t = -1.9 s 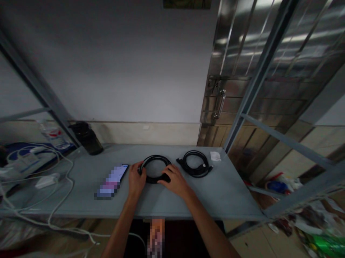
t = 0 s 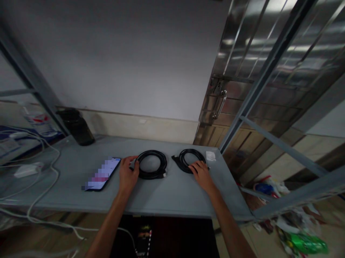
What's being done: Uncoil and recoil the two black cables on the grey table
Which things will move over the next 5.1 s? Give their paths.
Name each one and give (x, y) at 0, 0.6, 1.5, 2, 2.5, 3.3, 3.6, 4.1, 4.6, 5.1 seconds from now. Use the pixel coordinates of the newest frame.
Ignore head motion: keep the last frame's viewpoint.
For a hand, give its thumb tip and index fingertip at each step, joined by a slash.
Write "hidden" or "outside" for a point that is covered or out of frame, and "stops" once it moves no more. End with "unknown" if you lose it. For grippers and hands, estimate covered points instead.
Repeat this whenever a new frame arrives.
black cable: (191, 161) (194, 161) (203, 153) (257, 88) (198, 161) (177, 184) (181, 188) (155, 203) (155, 196) (149, 164)
left hand: (137, 161)/(137, 157) (138, 161)/(138, 158) (137, 161)/(137, 158) (142, 162)/(140, 158) (153, 183)/(159, 176) (71, 200)/(82, 191) (97, 193)/(106, 186) (145, 195)/(149, 186) (141, 186)/(147, 183) (136, 160)/(135, 160)
right hand: (190, 167)/(189, 168) (187, 169)/(189, 168) (213, 147)/(207, 153) (336, 34)/(295, 69) (242, 155)/(222, 159) (297, 185)/(279, 191) (287, 185)/(268, 193) (158, 228)/(154, 222) (145, 228)/(150, 216) (147, 178)/(147, 175)

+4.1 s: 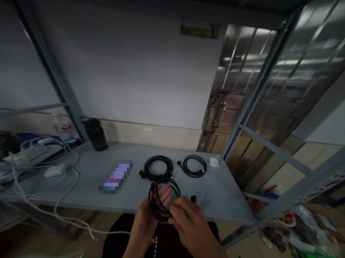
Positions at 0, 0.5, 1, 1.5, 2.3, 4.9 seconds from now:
black cable: (165, 199) (165, 195) (158, 168) stops
black cable: (194, 166) (194, 166) (194, 166) (192, 164) (195, 165) (195, 197)
left hand: (156, 194)/(159, 186) (154, 183)/(158, 183) (147, 163)/(146, 164) (141, 164)/(140, 161) (140, 163)/(140, 162) (160, 197)/(162, 192)
right hand: (171, 216)/(167, 212) (156, 224)/(161, 213) (156, 180)/(156, 177) (188, 173)/(190, 168) (188, 175)/(192, 175) unknown

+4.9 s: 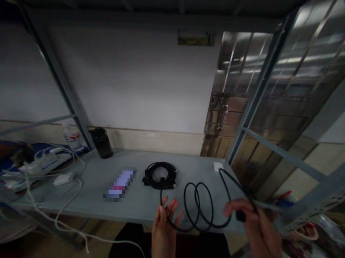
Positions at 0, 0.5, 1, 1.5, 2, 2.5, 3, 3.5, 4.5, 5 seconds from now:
black cable: hidden hidden hidden (164, 177) (164, 177) (169, 177) (183, 171) hidden hidden hidden
black cable: (160, 175) (160, 175) (162, 176) (164, 177) (164, 178) (169, 177) (183, 171) hidden hidden hidden
black cable: (198, 206) (186, 206) (160, 171) (163, 176) (164, 176) (169, 176) (183, 170) (186, 168) stops
black cable: hidden hidden hidden (164, 178) (164, 179) (169, 178) (183, 172) hidden hidden hidden
left hand: (162, 205)/(165, 200) (178, 206)/(178, 202) (152, 171)/(149, 169) (155, 176)/(150, 167) (155, 178)/(155, 168) (160, 180)/(159, 171) (160, 178)/(158, 170) outside/(160, 244) outside/(158, 240) (159, 246)/(158, 234)

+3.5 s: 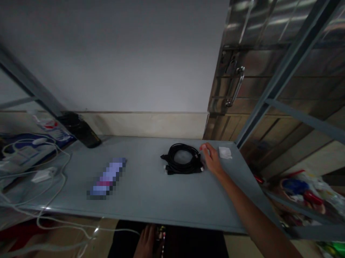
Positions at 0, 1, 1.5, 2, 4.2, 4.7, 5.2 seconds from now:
left hand: (157, 245)/(159, 229) (157, 240)/(159, 220) (159, 227)/(159, 216) (153, 232)/(158, 221) (160, 216)/(159, 217) (161, 219)/(158, 218) (161, 197)/(163, 195)
right hand: (204, 146)/(200, 150) (202, 147)/(201, 153) (202, 147)/(201, 153) (202, 147)/(201, 153) (203, 146)/(201, 152) (175, 178)/(177, 168) (177, 177)/(181, 171)

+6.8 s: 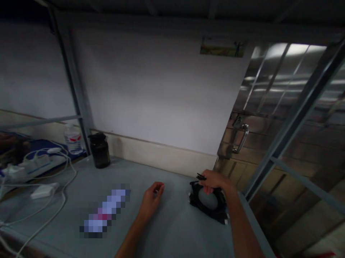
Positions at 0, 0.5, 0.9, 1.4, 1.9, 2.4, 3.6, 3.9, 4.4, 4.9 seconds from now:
black cable: (206, 182) (210, 168) (190, 168) (162, 194) (208, 172) (217, 173) (161, 194) (163, 198) (167, 200) (167, 200)
left hand: (164, 186)/(165, 187) (166, 185)/(165, 187) (161, 184)/(167, 187) (150, 184)/(152, 182) (144, 186)/(147, 179) (142, 187)/(143, 179) (156, 184)/(150, 181) (155, 188)/(150, 180) (149, 182)/(147, 179) (150, 182)/(148, 179)
right hand: (198, 186)/(204, 188) (211, 158)/(214, 166) (188, 165)/(186, 168) (171, 176)/(171, 184) (291, 153)/(274, 152) (344, 168)/(315, 164) (151, 210)/(153, 208) (157, 218)/(161, 216) (196, 184)/(199, 183) (198, 193)/(203, 193)

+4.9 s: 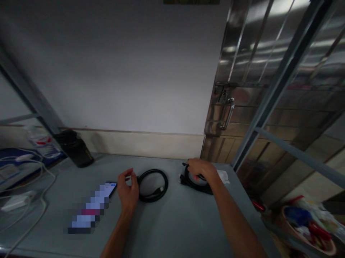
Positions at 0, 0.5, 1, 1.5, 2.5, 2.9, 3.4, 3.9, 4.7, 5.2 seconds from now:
black cable: (197, 176) (184, 146) (153, 178) (155, 171) (205, 153) (162, 164) (150, 176) (153, 181) (153, 185) (153, 185)
left hand: (134, 173)/(132, 170) (144, 174)/(143, 174) (142, 171)/(144, 179) (135, 173)/(141, 171) (129, 175)/(133, 172) (134, 171)/(141, 171) (143, 173)/(142, 173) (141, 176)/(138, 170) (141, 172)/(138, 171) (135, 170)/(134, 171)
right hand: (186, 173)/(191, 173) (185, 140)/(185, 142) (143, 182)/(143, 178) (176, 143)/(175, 147) (325, 132)/(298, 127) (186, 139)/(178, 135) (145, 191)/(142, 187) unknown

